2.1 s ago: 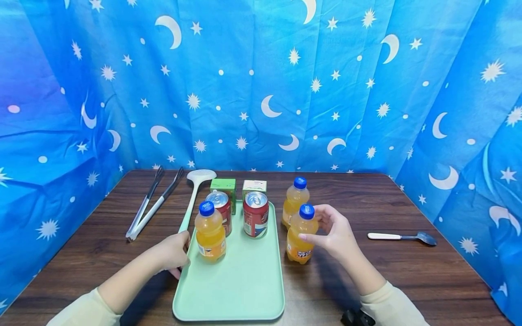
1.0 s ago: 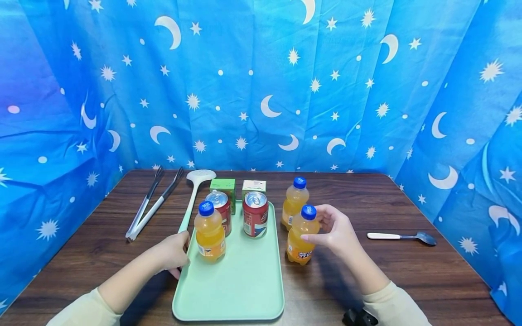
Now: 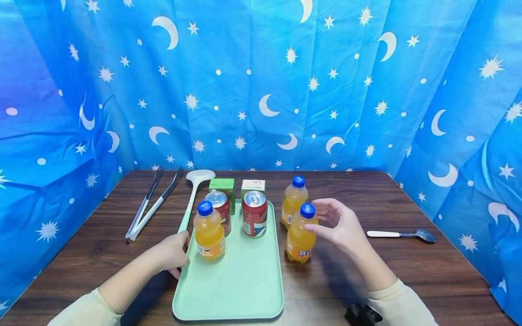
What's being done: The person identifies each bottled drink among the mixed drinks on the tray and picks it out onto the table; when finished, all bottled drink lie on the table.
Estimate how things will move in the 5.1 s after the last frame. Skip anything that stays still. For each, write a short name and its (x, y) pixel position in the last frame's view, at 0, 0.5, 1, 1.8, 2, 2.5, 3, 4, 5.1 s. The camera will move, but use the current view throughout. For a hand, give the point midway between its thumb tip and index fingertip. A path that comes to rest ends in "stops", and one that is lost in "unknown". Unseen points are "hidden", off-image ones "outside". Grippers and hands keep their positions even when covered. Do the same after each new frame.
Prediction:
right hand: (314, 214) (336, 201) (336, 201) (317, 217) (307, 226) (286, 242) (281, 249) (275, 243) (267, 236)

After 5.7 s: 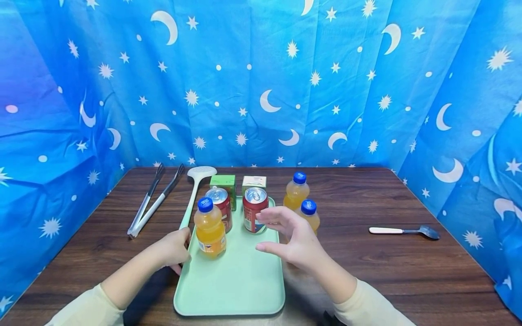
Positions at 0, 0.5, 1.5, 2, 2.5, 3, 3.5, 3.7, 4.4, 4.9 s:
right hand: (263, 229) (259, 226) (251, 224) (245, 225) (241, 221) (239, 220) (238, 218) (236, 217) (234, 213) (233, 212)

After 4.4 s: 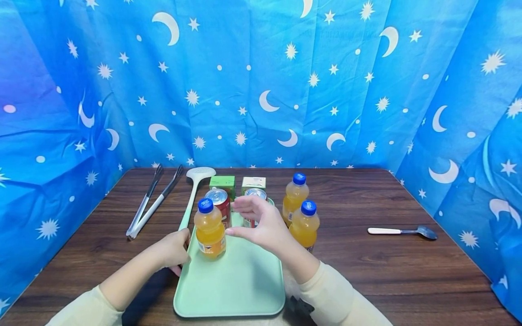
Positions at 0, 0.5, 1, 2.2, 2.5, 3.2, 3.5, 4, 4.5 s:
right hand: (235, 214) (234, 213) (231, 211) (222, 212) (221, 212) (216, 213) (215, 213) stops

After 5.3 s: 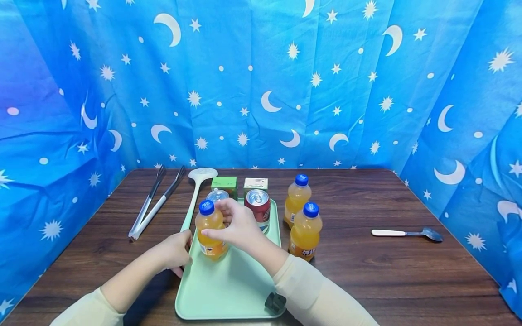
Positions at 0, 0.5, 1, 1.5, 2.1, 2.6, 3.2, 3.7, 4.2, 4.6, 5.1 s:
orange soda bottle with blue cap: (211, 233) (211, 232) (212, 231) (216, 231) (220, 228) (222, 231) (223, 232) (227, 235) (229, 237) (231, 238) (235, 240)
right hand: (213, 218) (213, 217) (215, 216) (219, 216) (223, 213) (225, 214) (227, 215) (230, 217) (233, 219) (235, 220) (238, 222)

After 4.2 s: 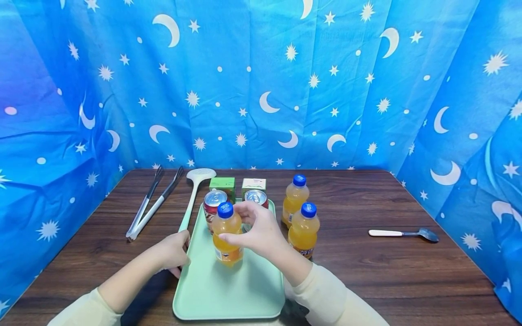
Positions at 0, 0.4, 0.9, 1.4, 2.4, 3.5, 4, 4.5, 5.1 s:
orange soda bottle with blue cap: (228, 236) (229, 238) (233, 240) (233, 241) (234, 245) (243, 248) (246, 251) (250, 254) (253, 255)
right hand: (231, 219) (233, 220) (236, 222) (237, 223) (238, 227) (246, 231) (249, 234) (253, 236) (256, 239)

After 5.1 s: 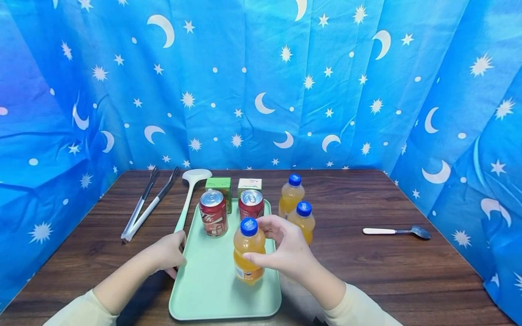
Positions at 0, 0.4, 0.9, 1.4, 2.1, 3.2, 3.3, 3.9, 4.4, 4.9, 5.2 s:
orange soda bottle with blue cap: (250, 254) (253, 254) (259, 255) (267, 255) (276, 254) (293, 259) (294, 260) (301, 262) (303, 264) stops
right hand: (252, 237) (256, 238) (262, 239) (271, 239) (281, 239) (298, 243) (300, 243) (308, 247) (310, 249) stops

